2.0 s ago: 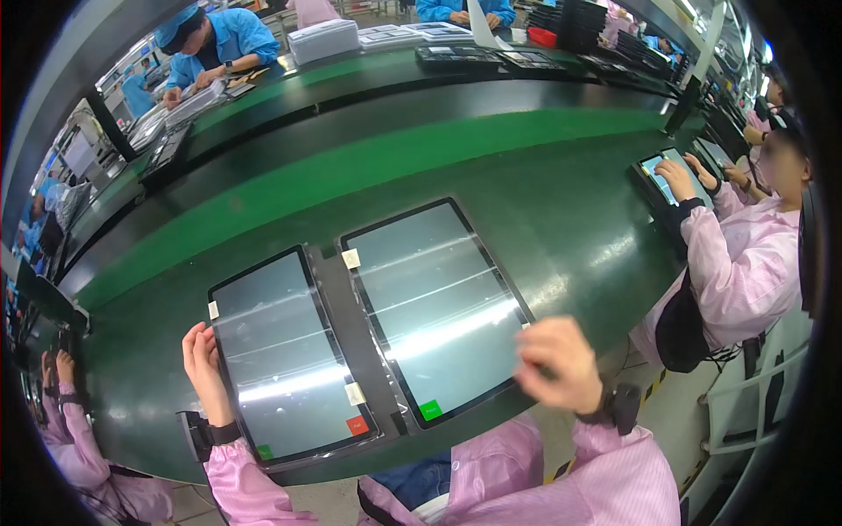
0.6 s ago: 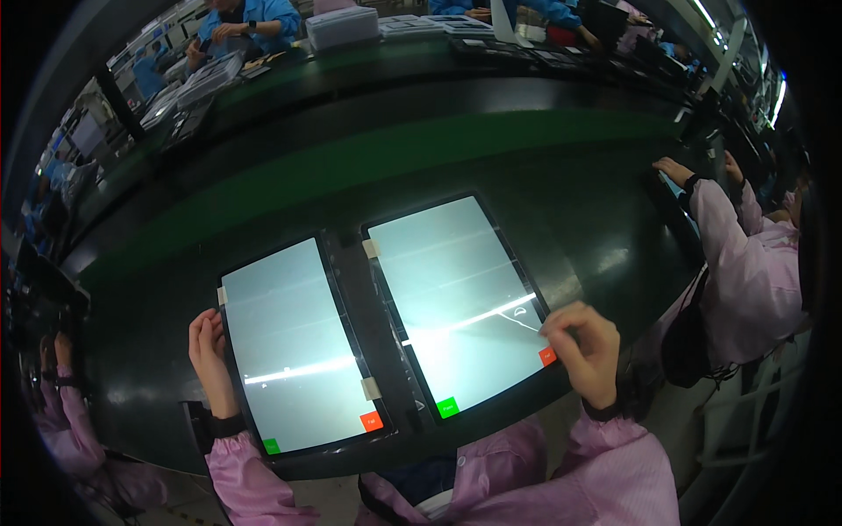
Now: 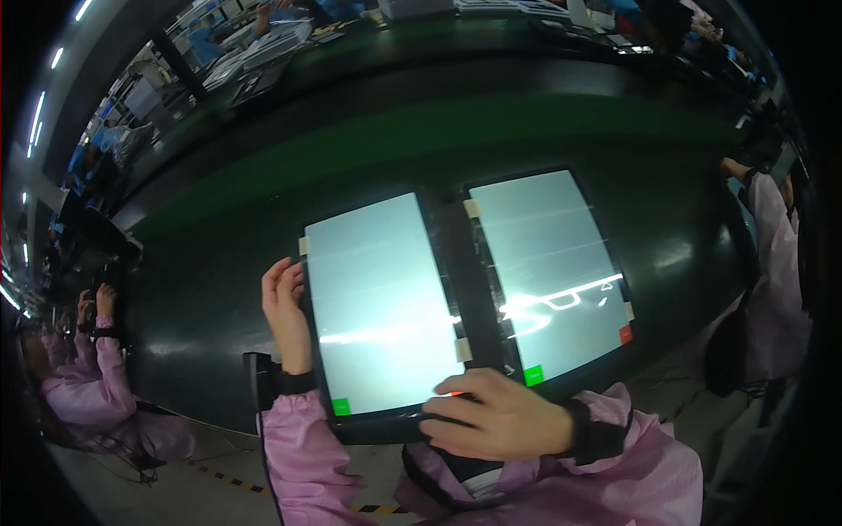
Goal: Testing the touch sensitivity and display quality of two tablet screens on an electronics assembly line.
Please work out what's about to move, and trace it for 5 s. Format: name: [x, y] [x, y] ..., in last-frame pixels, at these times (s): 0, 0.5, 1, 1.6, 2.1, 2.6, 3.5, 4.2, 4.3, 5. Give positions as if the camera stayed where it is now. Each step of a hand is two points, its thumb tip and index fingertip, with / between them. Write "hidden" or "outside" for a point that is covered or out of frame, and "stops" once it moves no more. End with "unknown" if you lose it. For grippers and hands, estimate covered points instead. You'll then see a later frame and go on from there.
left hand: [283, 270]/[288, 258] [286, 272]/[292, 260] [284, 271]/[292, 262] [287, 269]/[296, 258] [286, 271]/[293, 260] [291, 266]/[298, 253] [298, 308]/[292, 286] [300, 289]/[295, 255] [303, 279]/[298, 244] [308, 267]/[308, 235]
right hand: [448, 437]/[433, 423] [412, 414]/[409, 409] [427, 337]/[435, 328] [476, 303]/[480, 298] [434, 368]/[437, 360] [398, 441]/[377, 421] [562, 261]/[545, 244] [549, 238]/[529, 210] [527, 229]/[501, 204] [502, 229]/[483, 210]

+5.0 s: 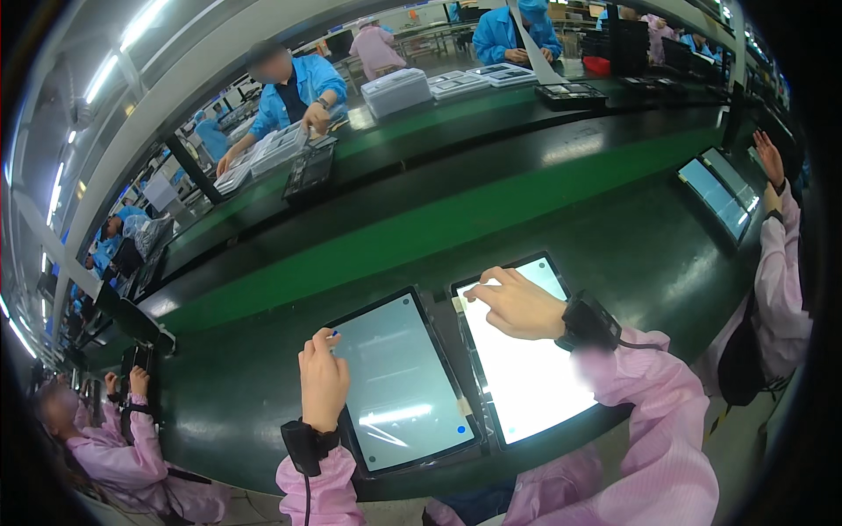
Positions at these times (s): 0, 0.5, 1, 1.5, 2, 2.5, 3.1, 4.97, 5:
left hand: [333, 361]/[330, 334] [389, 425]/[389, 394] [431, 460]/[441, 432] [315, 377]/[312, 370] [317, 361]/[318, 328] [341, 395]/[348, 358] [397, 450]/[415, 414] [380, 363]/[390, 331] [379, 370]/[389, 338]
right hand: [492, 312]/[475, 298] [552, 357]/[532, 342] [607, 405]/[587, 382] [642, 365]/[638, 344] [640, 363]/[639, 343] [640, 366]/[636, 349] [641, 366]/[636, 349] [558, 321]/[544, 300] [558, 328]/[543, 307]

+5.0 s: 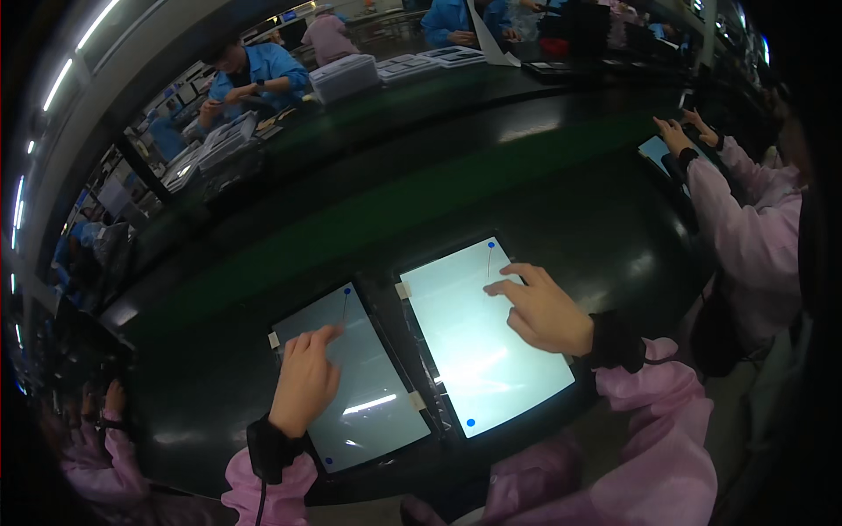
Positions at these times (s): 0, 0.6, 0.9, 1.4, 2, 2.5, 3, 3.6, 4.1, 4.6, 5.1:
left hand: [328, 366]/[335, 332] [326, 468]/[328, 431] [324, 488]/[325, 453] [329, 495]/[327, 462] [277, 441]/[256, 410] [275, 363]/[255, 337] [289, 380]/[253, 335] [271, 363]/[259, 333] [273, 353]/[269, 320] [266, 340]/[266, 326] [338, 318]/[342, 285]
right hand: [514, 312]/[496, 291] [509, 429]/[481, 404] [509, 447]/[483, 428] [517, 444]/[491, 428] [525, 342]/[516, 302] [510, 283]/[514, 231] [516, 292]/[517, 233] [513, 273]/[514, 231] [504, 270]/[506, 232] [489, 267]/[470, 238] [438, 292]/[418, 273]

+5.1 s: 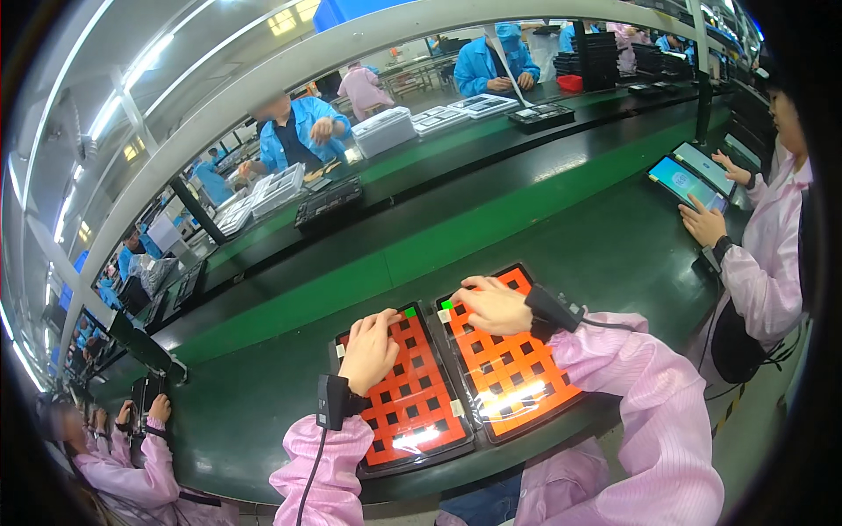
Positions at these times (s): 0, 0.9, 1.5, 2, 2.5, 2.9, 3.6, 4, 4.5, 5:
left hand: [389, 341]/[392, 313] [340, 379]/[338, 352] [375, 495]/[367, 462] [454, 476]/[453, 440] [406, 339]/[403, 311] [434, 450]/[454, 419] [350, 383]/[343, 354] [363, 399]/[353, 367] [365, 421]/[359, 391] [362, 447]/[357, 420]
right hand: [474, 317]/[457, 302] [549, 294]/[536, 280] [600, 414]/[589, 389] [530, 463]/[506, 442] [464, 320]/[452, 305] [521, 429]/[503, 413] [537, 310]/[525, 283] [527, 334]/[513, 305] [534, 359]/[522, 326] [560, 374]/[551, 347]

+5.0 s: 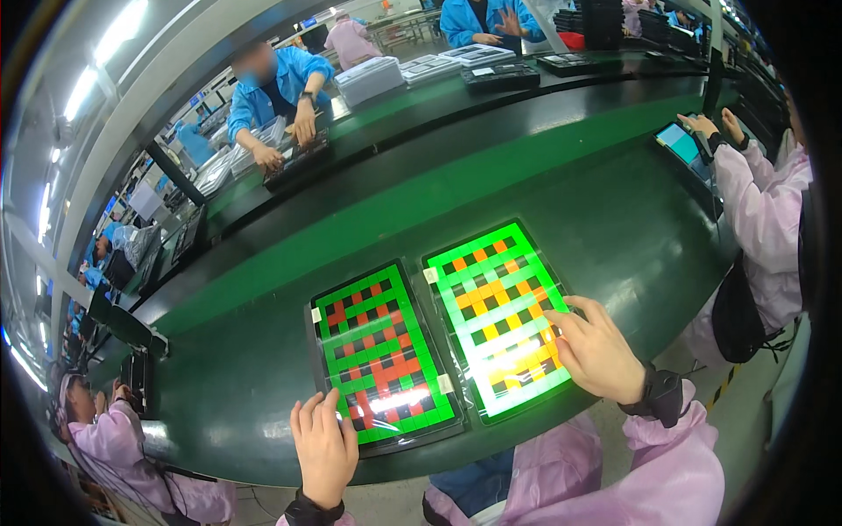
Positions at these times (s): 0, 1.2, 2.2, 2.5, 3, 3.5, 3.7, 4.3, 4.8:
left hand: [344, 424]/[337, 395] [361, 429]/[361, 387] [364, 335]/[364, 303] [387, 394]/[394, 356] [378, 404]/[390, 372] [410, 443]/[423, 411] [381, 440]/[390, 408] [395, 433]/[401, 403] [391, 393]/[391, 357]
right hand: [561, 348]/[552, 317] [483, 290]/[466, 265] [558, 398]/[536, 373] [550, 314]/[527, 283] [569, 373]/[545, 337] [519, 318]/[491, 286] [512, 316]/[490, 286] [563, 345]/[540, 318] [562, 348]/[541, 321]

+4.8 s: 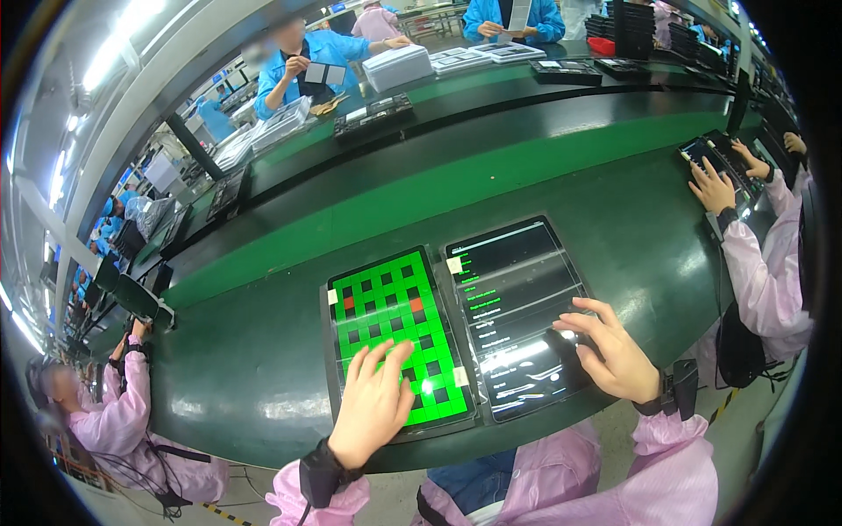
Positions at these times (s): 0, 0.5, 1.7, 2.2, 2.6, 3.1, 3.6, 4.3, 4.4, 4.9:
left hand: [402, 384]/[407, 347] [342, 338]/[329, 301] [399, 262]/[386, 239] [440, 293]/[438, 266] [537, 337]/[535, 284] [558, 309]/[551, 262] [561, 288]/[549, 268] [527, 279]/[536, 259] [525, 281]/[536, 255] [434, 292]/[432, 269]
right hand: [581, 353]/[564, 323] [584, 435]/[563, 431] [479, 238]/[476, 215] [444, 301]/[436, 279] [436, 321]/[427, 293] [446, 334]/[431, 308] [460, 339]/[443, 322] [453, 352]/[432, 319] [445, 338]/[431, 316] [545, 268]/[536, 250]

